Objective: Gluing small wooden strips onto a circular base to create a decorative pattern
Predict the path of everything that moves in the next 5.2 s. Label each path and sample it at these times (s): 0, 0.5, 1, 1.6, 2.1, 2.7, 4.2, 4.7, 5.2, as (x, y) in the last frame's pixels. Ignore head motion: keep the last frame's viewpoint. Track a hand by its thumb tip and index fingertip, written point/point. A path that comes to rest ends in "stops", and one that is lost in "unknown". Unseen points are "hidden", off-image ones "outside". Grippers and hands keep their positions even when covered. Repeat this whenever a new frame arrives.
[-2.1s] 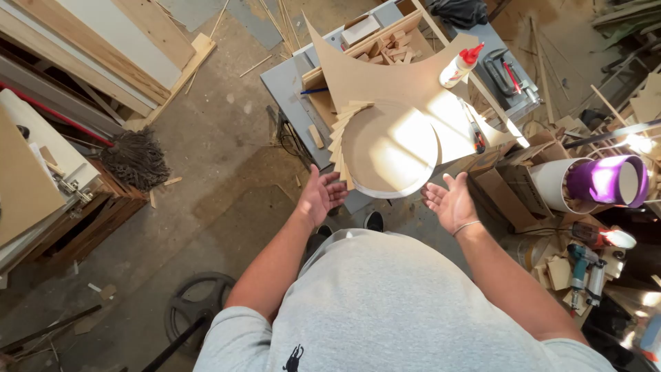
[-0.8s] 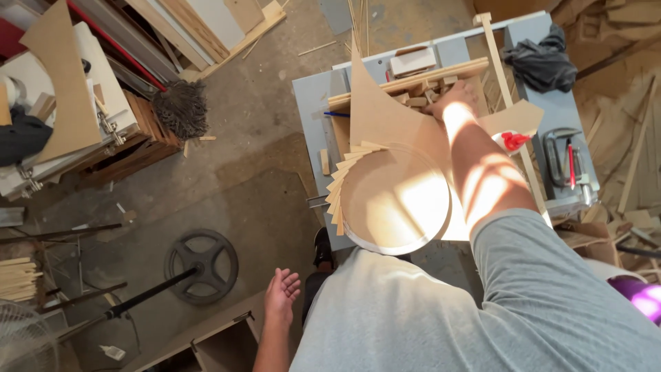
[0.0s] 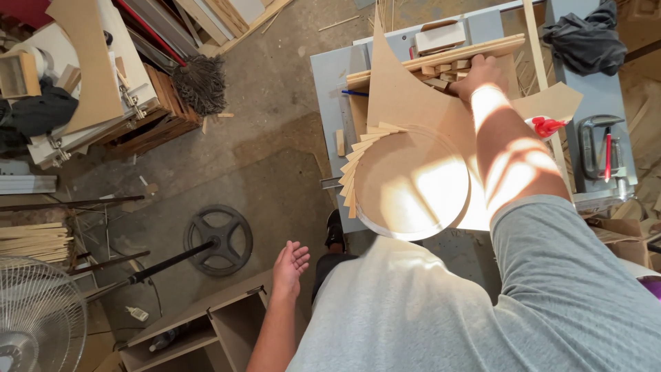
handful of small wooden strips: (459, 70) (464, 73) (472, 69) (403, 169) (395, 162) stops
small wooden strip: hidden hidden hidden hidden hidden hidden (355, 210) (351, 216) (341, 218)
left hand: (289, 243)/(299, 243) (286, 241)/(296, 242) (283, 227)/(294, 228) (298, 204)/(305, 210) (307, 193)/(311, 196) (324, 187)/(328, 191) (345, 202)/(347, 201) (327, 188)/(321, 197) (336, 212)/(342, 211)
right hand: (448, 86)/(474, 65) (468, 81)/(472, 64) (472, 75)/(488, 70) (401, 183)/(416, 167) (403, 189)/(417, 220) (414, 230)/(418, 240) (353, 218)/(360, 223) (353, 225)/(356, 228) (353, 238)/(349, 247)

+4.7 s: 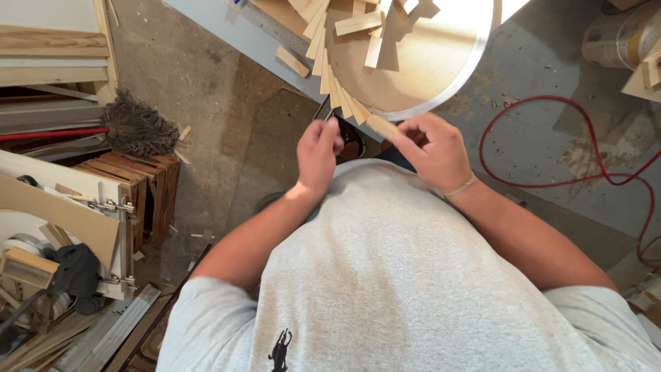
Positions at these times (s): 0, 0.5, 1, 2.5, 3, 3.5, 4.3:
small wooden strip: (384, 128) (377, 141) (391, 142) (389, 121) stops
left hand: (333, 122)/(336, 136) (367, 139)/(370, 131) (383, 144)/(380, 145) (382, 113)/(373, 114) stops
right hand: (395, 135)/(402, 135) (405, 143)/(408, 155) (401, 155)/(395, 160) (393, 130)/(392, 138) stops

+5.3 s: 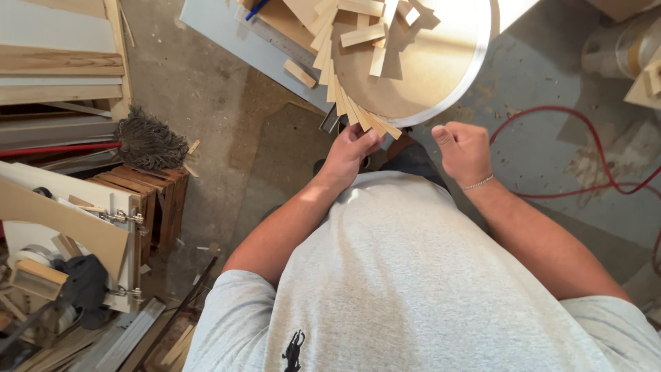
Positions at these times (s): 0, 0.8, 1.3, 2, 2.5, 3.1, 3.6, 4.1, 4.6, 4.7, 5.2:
small wooden strip: (378, 60) (379, 59) (391, 60) (392, 59) (392, 59) (395, 55) (416, 115) (415, 130) (409, 159) (409, 158) (411, 125)
left hand: (379, 128)/(377, 119) (378, 128)/(378, 122) (375, 128)/(374, 121) (365, 127)/(364, 126) (362, 120)/(363, 116) (361, 111)/(358, 110) (368, 126)/(367, 124) (401, 151)/(401, 146) (404, 156)/(404, 170) (403, 155)/(403, 169) (385, 139)/(383, 137)
right hand: (436, 125)/(450, 152) (375, 83)/(381, 68) (392, 80)/(394, 73) (367, 131)/(378, 106) (391, 84)/(406, 74) (409, 72)/(417, 67) (430, 124)/(428, 117) (428, 137)/(427, 132) (414, 172)/(420, 153) (414, 171)/(419, 158) (422, 136)/(416, 140)

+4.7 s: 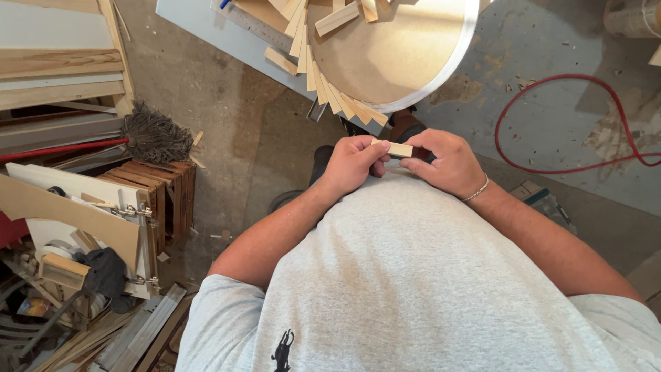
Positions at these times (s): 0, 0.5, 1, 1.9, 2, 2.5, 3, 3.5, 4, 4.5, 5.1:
small wooden strip: (393, 148) (396, 111) (386, 113) (387, 113) (387, 113) (387, 113) (387, 113) (387, 113) (384, 110) (382, 106) (379, 105)
left hand: (387, 145)/(388, 159) (369, 128)/(369, 125) (376, 121)/(375, 111) (383, 109)/(379, 113) (383, 109)/(378, 113) (381, 110)/(379, 114) (382, 108)/(378, 114) (381, 110)/(379, 113) (379, 103)/(369, 97) stops
right hand: (399, 161)/(405, 146) (409, 123)/(405, 127) (399, 121)/(396, 124) (398, 121)/(397, 124) (398, 122)/(397, 125) (397, 120)/(396, 124) (397, 120)/(396, 124) (401, 118)/(398, 125) (393, 111)/(392, 106) (387, 112)/(387, 115) (384, 111)/(385, 116)

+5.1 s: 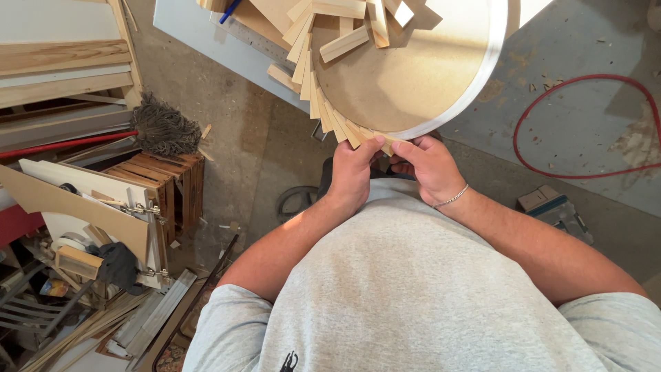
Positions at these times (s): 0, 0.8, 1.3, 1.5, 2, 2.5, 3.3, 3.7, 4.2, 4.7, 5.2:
small wooden strip: (387, 138) (388, 140) (388, 140) (388, 140) (390, 141) (384, 150) (381, 148) (384, 150) (377, 146) stops
left hand: (386, 134)/(377, 127) (388, 134)/(378, 130) (386, 136)/(377, 131) (386, 136)/(376, 129) (379, 135)/(375, 126) (368, 150)/(362, 140) (367, 149)/(361, 145) (372, 154)/(367, 155) (373, 146)/(367, 149) stops
right hand: (392, 142)/(394, 146) (391, 141)/(394, 147) (392, 141)/(395, 147) (392, 141)/(396, 147) (399, 144)/(398, 147) (384, 169)/(384, 161) (386, 155)/(386, 157) (382, 161)/(384, 163) (386, 148)/(380, 144) (383, 141)/(376, 143) (382, 141)/(376, 144)

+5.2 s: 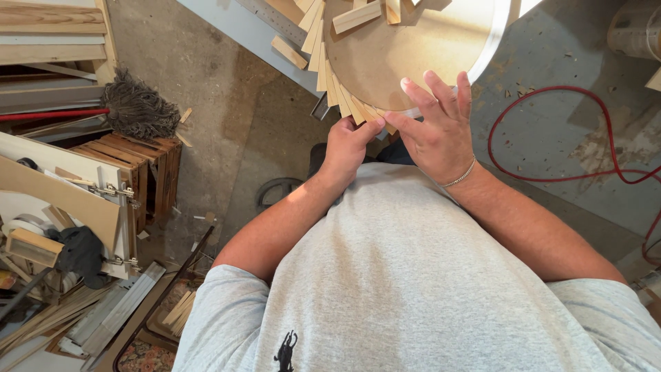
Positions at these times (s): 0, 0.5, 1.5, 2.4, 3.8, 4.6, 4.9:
left hand: (391, 115)/(381, 123) (393, 114)/(384, 122) (393, 114)/(384, 121) (388, 118)/(380, 120) (382, 123)/(377, 123) (375, 111)/(377, 105) (372, 110)/(375, 104)
right hand: (396, 114)/(390, 116) (394, 115)/(389, 116) (398, 117)/(395, 118) (398, 128)/(398, 120) (388, 129)/(389, 126) (391, 134)/(396, 100) (391, 134)/(396, 100)

